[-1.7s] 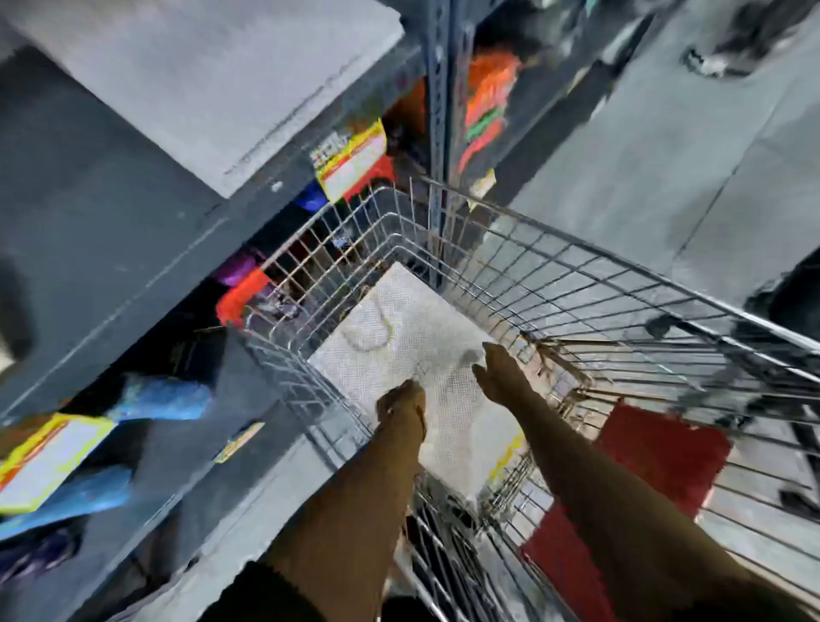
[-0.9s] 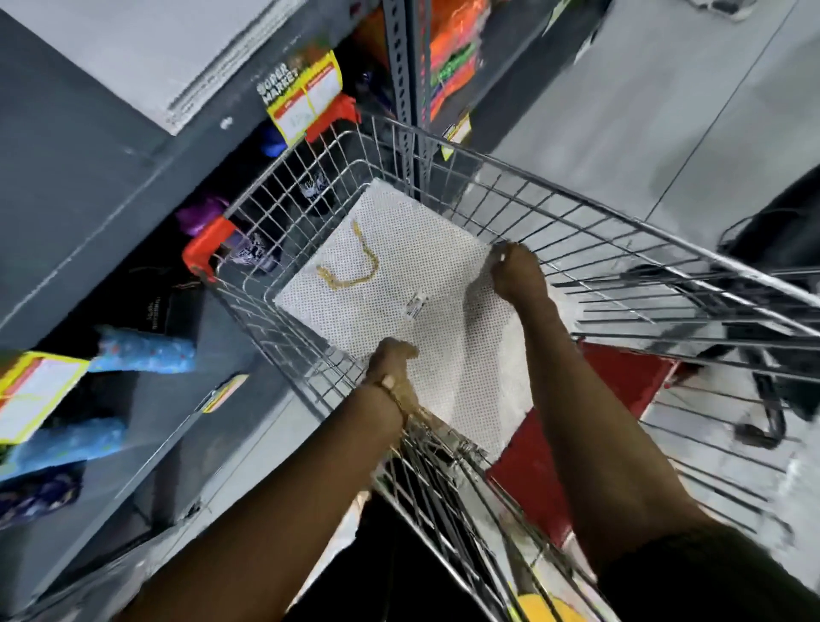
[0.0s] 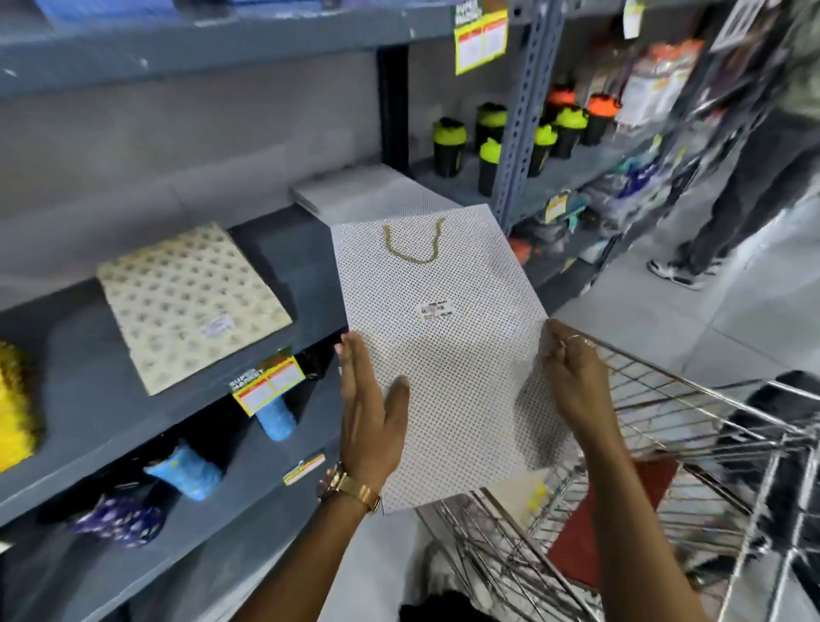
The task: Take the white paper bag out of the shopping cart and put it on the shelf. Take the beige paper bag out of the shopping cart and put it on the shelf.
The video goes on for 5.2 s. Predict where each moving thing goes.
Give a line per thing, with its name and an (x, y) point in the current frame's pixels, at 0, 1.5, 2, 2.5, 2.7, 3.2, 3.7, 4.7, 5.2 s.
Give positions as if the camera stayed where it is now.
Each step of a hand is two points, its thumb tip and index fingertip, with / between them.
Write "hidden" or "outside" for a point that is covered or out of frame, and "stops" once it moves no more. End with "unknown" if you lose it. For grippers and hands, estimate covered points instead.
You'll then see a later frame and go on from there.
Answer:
white dotted paper bag: (443, 349) (375, 214) stops
beige patterned paper bag: (515, 495) (515, 495) (466, 459) (483, 445) (492, 414) (392, 319) (221, 292) (197, 294) (197, 294)
left hand: (402, 379)/(355, 333) (468, 304)/(431, 285) (480, 475)/(487, 477) (487, 426)/(476, 435) (483, 401)/(456, 390) (332, 328)/(293, 295) (156, 302)/(113, 280) (362, 296)/(335, 267) unknown
right hand: (553, 358)/(551, 340) (491, 271)/(491, 265) (498, 425)/(510, 433) (519, 414)/(528, 423) (550, 393)/(550, 407) (461, 325)/(454, 309) (271, 288)/(277, 266) (397, 294)/(402, 283) (522, 433)/(525, 439)

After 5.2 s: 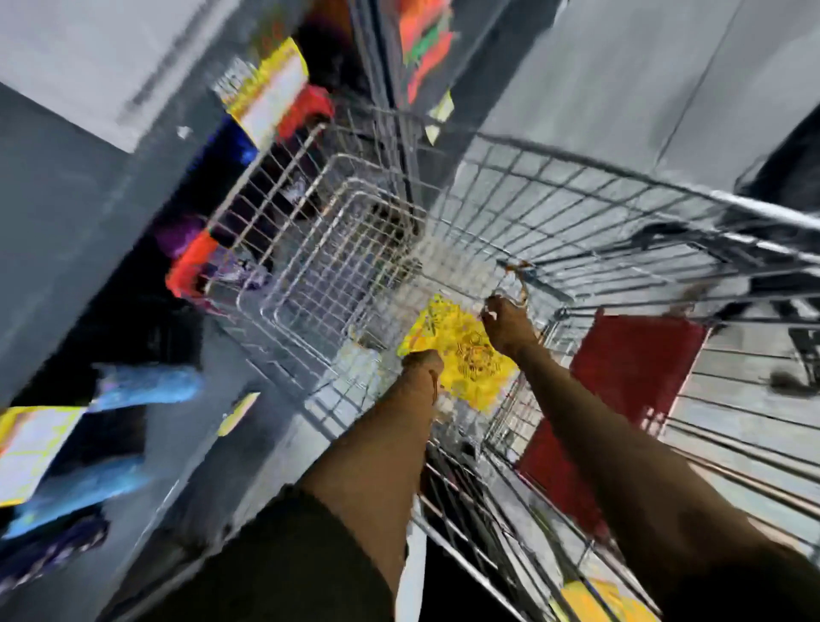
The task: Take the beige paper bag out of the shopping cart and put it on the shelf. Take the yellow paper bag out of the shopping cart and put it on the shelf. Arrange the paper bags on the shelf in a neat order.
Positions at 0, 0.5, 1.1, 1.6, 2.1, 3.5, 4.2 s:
yellow floral paper bag: (459, 350) (455, 345) (144, 317) outside outside outside outside
right hand: (480, 318)/(487, 317) (481, 350)/(488, 345) (290, 359)/(240, 287) outside outside outside outside

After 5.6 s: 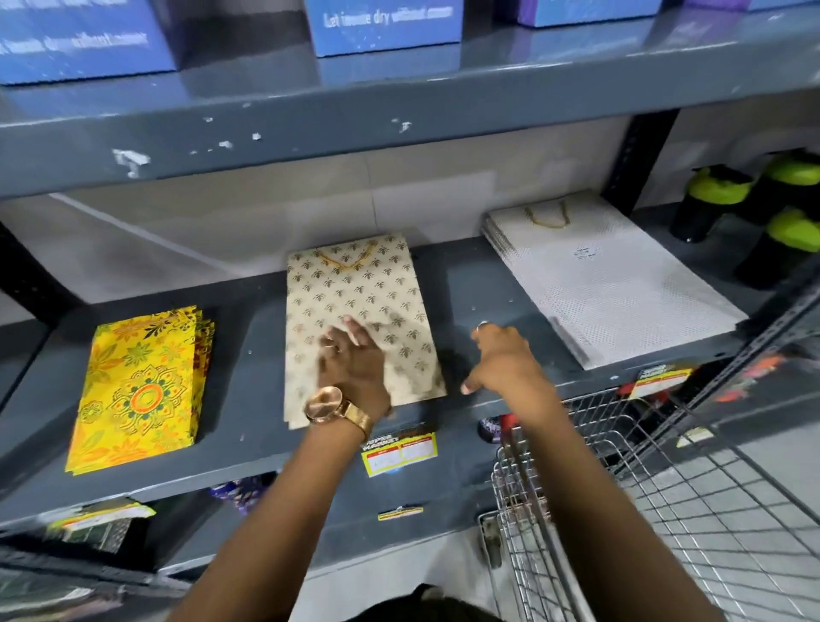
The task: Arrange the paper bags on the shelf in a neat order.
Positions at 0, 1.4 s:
white dotted paper bag: (609, 277) (590, 282)
left hand: (387, 393)/(341, 317) (603, 366)/(576, 324)
right hand: (466, 394)/(476, 344) (726, 323)/(694, 259)

